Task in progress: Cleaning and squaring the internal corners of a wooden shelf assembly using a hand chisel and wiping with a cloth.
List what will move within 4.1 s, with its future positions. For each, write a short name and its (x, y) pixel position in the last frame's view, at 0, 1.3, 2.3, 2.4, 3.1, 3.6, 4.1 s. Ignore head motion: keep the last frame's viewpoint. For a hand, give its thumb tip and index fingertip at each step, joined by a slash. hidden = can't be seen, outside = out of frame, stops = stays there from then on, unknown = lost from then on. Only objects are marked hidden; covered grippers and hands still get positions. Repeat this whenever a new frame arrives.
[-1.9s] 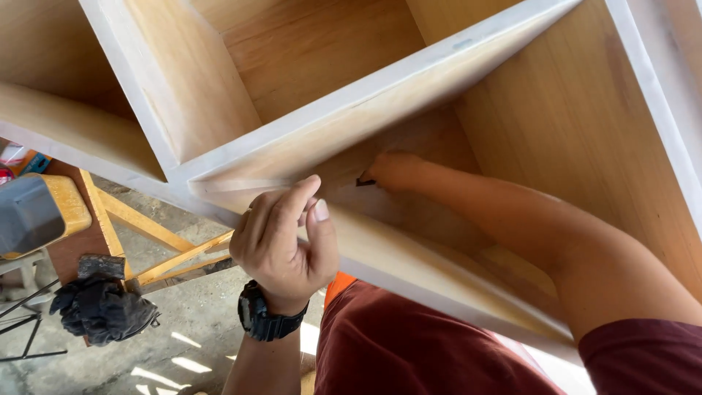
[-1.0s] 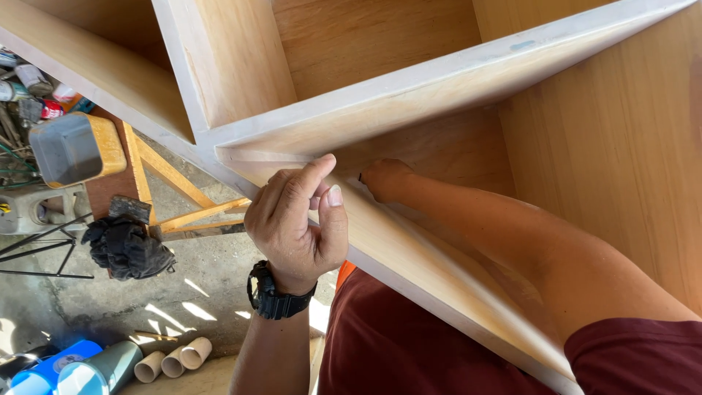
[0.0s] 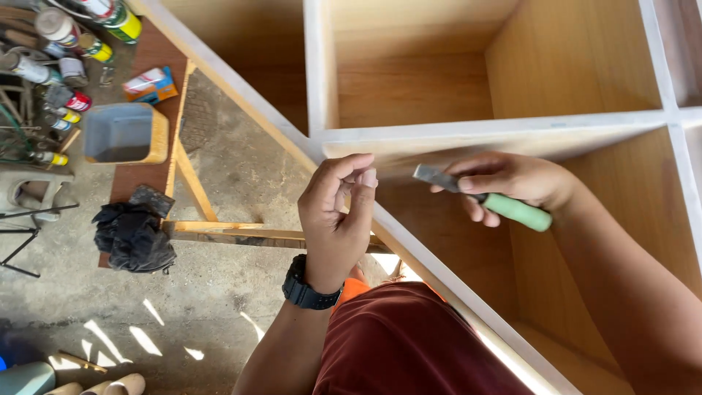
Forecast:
green-handled chisel: (485, 200) (476, 196) (382, 211) (386, 213) (433, 210) (503, 205) (413, 206)
left hand: (365, 173)/(370, 154) (361, 178)/(362, 166) (408, 166)/(418, 159) (409, 166)/(419, 157) (413, 164)/(420, 155) (358, 165)/(363, 150) (322, 179)/(329, 169)
right hand: (460, 186)/(438, 187) (456, 191)/(440, 195) (397, 226)/(384, 222) (397, 229)/(389, 225) (450, 262)/(443, 262) (475, 190)/(445, 177) (381, 188)/(348, 181)

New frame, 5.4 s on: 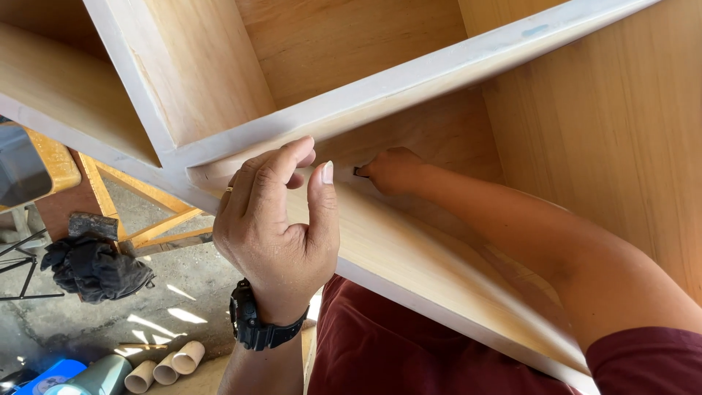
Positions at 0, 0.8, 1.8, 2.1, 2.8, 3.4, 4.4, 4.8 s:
green-handled chisel: (361, 172) (391, 195) (361, 245) (344, 235) (435, 153) (368, 176) (416, 181) (453, 186)
left hand: (316, 162)/(308, 144) (316, 165)/(308, 147) (180, 277)/(194, 262) (170, 257)/(191, 251) (310, 183)/(305, 161) (329, 143)/(321, 130) (325, 151)/(318, 139) (265, 180)/(266, 165)
right hand: (377, 176)/(364, 180) (406, 205)/(401, 206) (304, 239)/(258, 206) (292, 226)/(248, 193) (392, 150)/(367, 138) (390, 181)/(361, 180) (435, 217)/(432, 218) (411, 186)/(391, 175)

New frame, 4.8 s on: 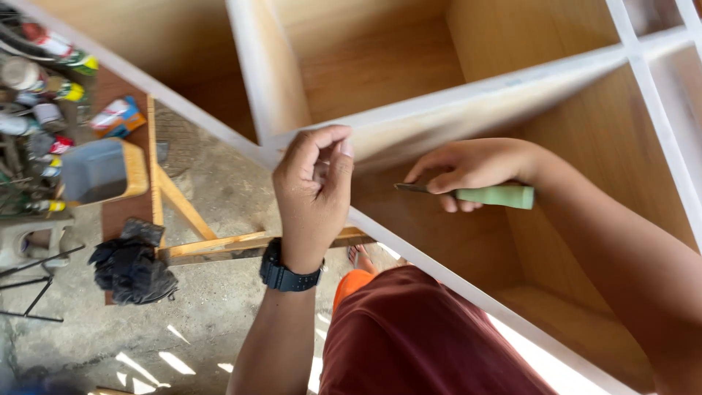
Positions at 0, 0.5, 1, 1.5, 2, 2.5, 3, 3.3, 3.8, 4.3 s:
green-handled chisel: (465, 193) (420, 200) (457, 169) (401, 208) (382, 215) (417, 216) (462, 217) (479, 177) (400, 207) (454, 172)
left hand: (343, 139)/(346, 129) (310, 189)/(317, 183) (284, 193)/(266, 181) (371, 131)/(367, 120) (370, 132)/(370, 125) (369, 131)/(369, 124) (356, 137)/(359, 129) (321, 163)/(325, 150) (289, 202)/(303, 196) (271, 198)/(273, 191)
right hand: (432, 187)/(416, 187) (377, 188)/(341, 174) (422, 155)/(392, 154) (407, 211)/(395, 205) (391, 220)/(385, 229) (427, 240)/(426, 250) (433, 215)/(419, 202) (441, 163)/(421, 167) (364, 196)/(329, 191) (412, 151)/(393, 159)

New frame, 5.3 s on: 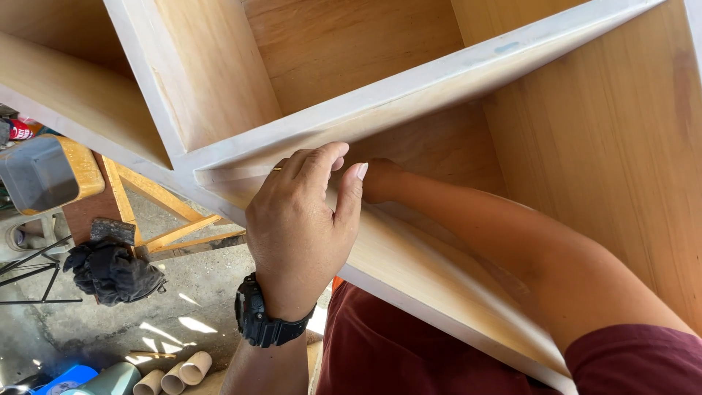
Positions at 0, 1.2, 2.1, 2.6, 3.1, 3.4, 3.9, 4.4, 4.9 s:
green-handled chisel: hidden (368, 197) (437, 195) (340, 265) (299, 243) (378, 199) (390, 167) hidden hidden
left hand: (355, 166)/(345, 152) (356, 164)/(344, 151) (289, 198)/(287, 179) (179, 278)/(185, 272) (172, 251)/(183, 290) (162, 246)/(161, 232) (326, 161)/(322, 147) stops
right hand: (377, 186)/(369, 191) (393, 206)/(386, 214) (393, 183)/(372, 169) (278, 248)/(240, 233) (244, 232)/(212, 216) (323, 184)/(296, 170) (388, 173)/(373, 161) (356, 185)/(357, 187) (382, 198)/(373, 199)

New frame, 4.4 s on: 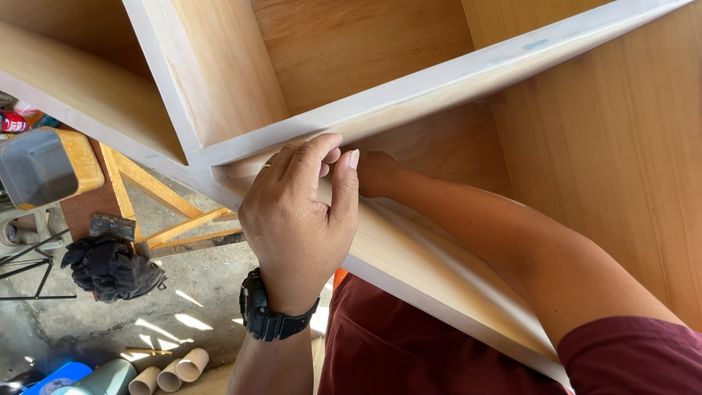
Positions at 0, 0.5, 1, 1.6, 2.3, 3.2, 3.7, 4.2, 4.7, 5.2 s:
green-handled chisel: hidden hidden hidden (437, 225) (309, 263) (449, 181) (378, 175) (395, 177) (417, 178) (449, 181)
left hand: (344, 150)/(342, 144) (343, 154)/(339, 145) (343, 159)/(334, 150) (226, 220)/(237, 193) (180, 242)/(180, 289) (315, 204)/(318, 187) (358, 155)/(359, 155) (349, 155)/(353, 160) (350, 159)/(348, 157) (318, 179)/(320, 174)
right hand: (362, 182)/(362, 184) (387, 196)/(378, 196) (438, 221)/(439, 223) (378, 202)/(340, 184) (243, 249)/(214, 217) (408, 178)/(371, 172) (390, 179)/(374, 180) (385, 193)/(375, 194) (415, 210)/(407, 209) (411, 170)/(394, 163)

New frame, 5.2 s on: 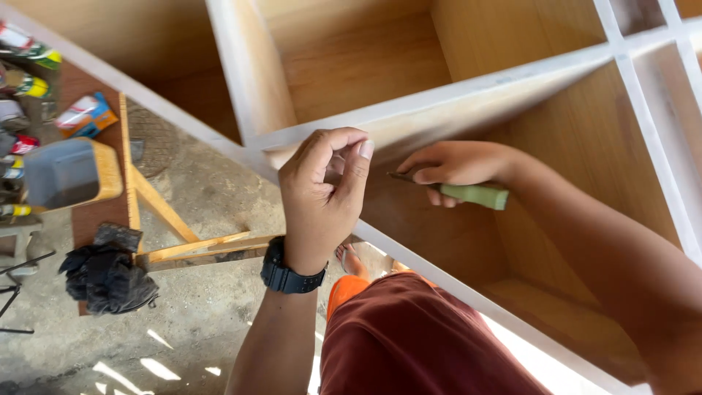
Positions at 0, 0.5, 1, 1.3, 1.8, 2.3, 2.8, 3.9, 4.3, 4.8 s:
green-handled chisel: (448, 189) (415, 210) (353, 217) (412, 189) (432, 189) (373, 189) (425, 234) (428, 195) (403, 192) (444, 182)
left hand: (364, 142)/(366, 137) (299, 196)/(301, 193) (234, 231)/(227, 201) (239, 213)/(254, 241) (386, 147)/(387, 137) (376, 142)/(377, 134) (375, 144)/(377, 133) (318, 191)/(313, 185) (251, 203)/(249, 247) (348, 156)/(352, 146)
right hand: (417, 177)/(401, 176) (370, 191)/(332, 176) (311, 207)/(277, 192) (374, 180)/(334, 166) (421, 183)/(406, 174) (389, 198)/(372, 196) (401, 215)/(397, 216) (391, 183)/(353, 171) (372, 183)/(339, 172) (405, 173)/(384, 167)

